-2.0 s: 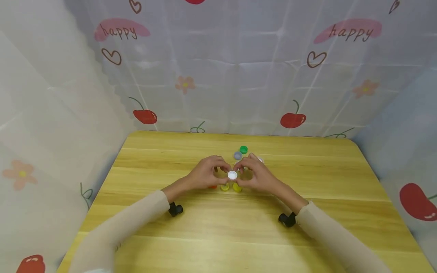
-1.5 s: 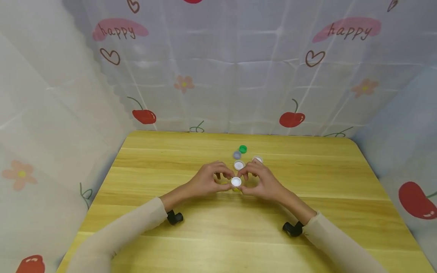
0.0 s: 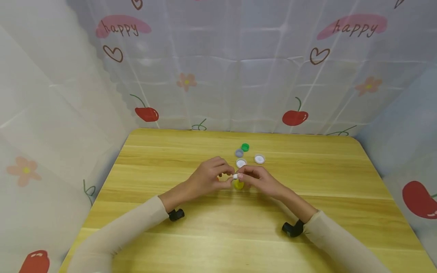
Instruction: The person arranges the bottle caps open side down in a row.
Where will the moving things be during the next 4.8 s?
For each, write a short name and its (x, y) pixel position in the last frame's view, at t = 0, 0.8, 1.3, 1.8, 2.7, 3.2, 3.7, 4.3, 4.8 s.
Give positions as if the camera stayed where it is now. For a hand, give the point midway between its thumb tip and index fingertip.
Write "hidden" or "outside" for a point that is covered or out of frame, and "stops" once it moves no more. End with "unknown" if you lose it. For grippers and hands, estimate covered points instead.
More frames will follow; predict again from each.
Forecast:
white bottle cap with dark printed logo: (236, 177) (240, 174) (240, 175) (248, 183) stops
left hand: (234, 177) (237, 177) (239, 177) (248, 184) (250, 185) (250, 186) (241, 172) (238, 163) (241, 164)
right hand: (239, 177) (242, 177) (242, 177) (252, 185) (253, 186) (252, 186) (251, 175) (245, 165) (245, 163)

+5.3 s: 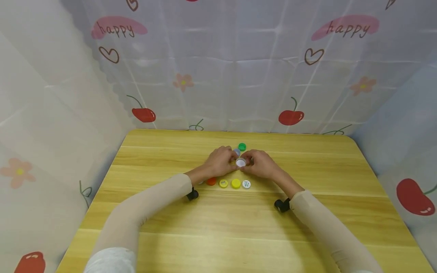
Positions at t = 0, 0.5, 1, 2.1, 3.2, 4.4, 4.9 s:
plain white bottle cap: (240, 162) (241, 162) (242, 164) (239, 169) (237, 167) (242, 171) (247, 179)
left hand: (241, 165) (241, 165) (240, 166) (234, 168) (233, 167) (241, 173) (245, 181)
right hand: (242, 165) (243, 165) (244, 166) (241, 171) (245, 168) (246, 172) (251, 182)

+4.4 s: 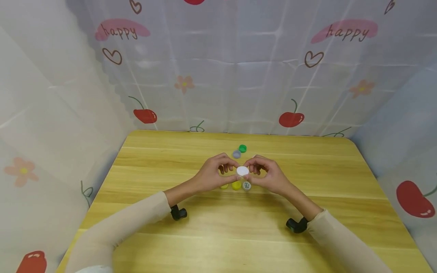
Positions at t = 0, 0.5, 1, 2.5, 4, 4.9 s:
plain white bottle cap: (242, 171) (247, 180) (261, 185) stops
gray-blue bottle cap: (236, 154) (236, 154) (236, 154) (236, 154) (237, 155) (240, 169)
left hand: (241, 174) (246, 182) (258, 186) (252, 178) (237, 156) (239, 171)
right hand: (247, 173) (251, 183) (263, 187) (261, 180) (240, 157) (243, 171)

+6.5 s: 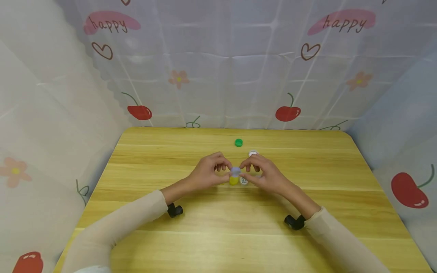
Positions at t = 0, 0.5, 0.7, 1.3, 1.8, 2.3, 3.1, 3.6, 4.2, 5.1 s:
gray-blue bottle cap: (236, 171) (237, 173) (237, 173) (241, 170) (241, 174) (255, 181) (271, 181) stops
left hand: (233, 174) (235, 174) (236, 174) (238, 172) (240, 176) (254, 183) (270, 181) (270, 181) (249, 160) (237, 143)
right hand: (242, 173) (243, 172) (242, 172) (245, 169) (246, 175) (260, 185) (275, 183) (275, 183) (261, 165) (243, 144)

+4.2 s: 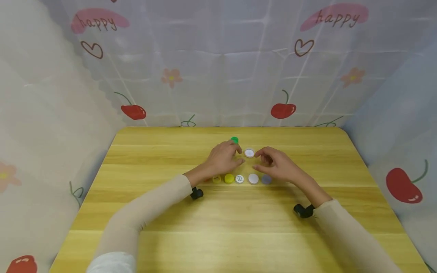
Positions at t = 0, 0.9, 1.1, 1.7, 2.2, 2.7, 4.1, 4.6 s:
green bottle cap: (235, 140) (234, 141) (233, 141) (234, 143) (236, 152) (236, 169) (232, 176) (233, 177)
left hand: (245, 158) (233, 142) (234, 142) (235, 144) (236, 153) (235, 171) (229, 177) (231, 176)
right hand: (256, 163) (238, 143) (237, 143) (238, 144) (240, 153) (240, 172) (239, 175) (238, 176)

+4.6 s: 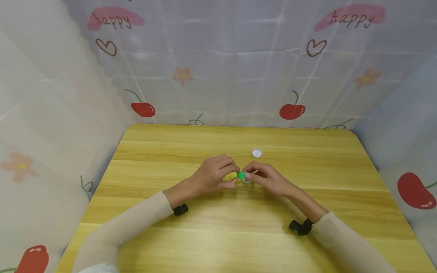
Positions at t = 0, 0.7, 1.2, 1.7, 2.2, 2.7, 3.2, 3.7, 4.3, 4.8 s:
green bottle cap: (242, 176) (241, 176) (246, 178) (273, 181) (289, 180) stops
left hand: (240, 175) (240, 179) (245, 180) (271, 182) (289, 182) (288, 183) (274, 171) (255, 151) (258, 153) (260, 153)
right hand: (246, 175) (245, 178) (250, 181) (277, 184) (293, 183) (291, 183) (284, 174) (267, 158) (261, 154) (263, 154)

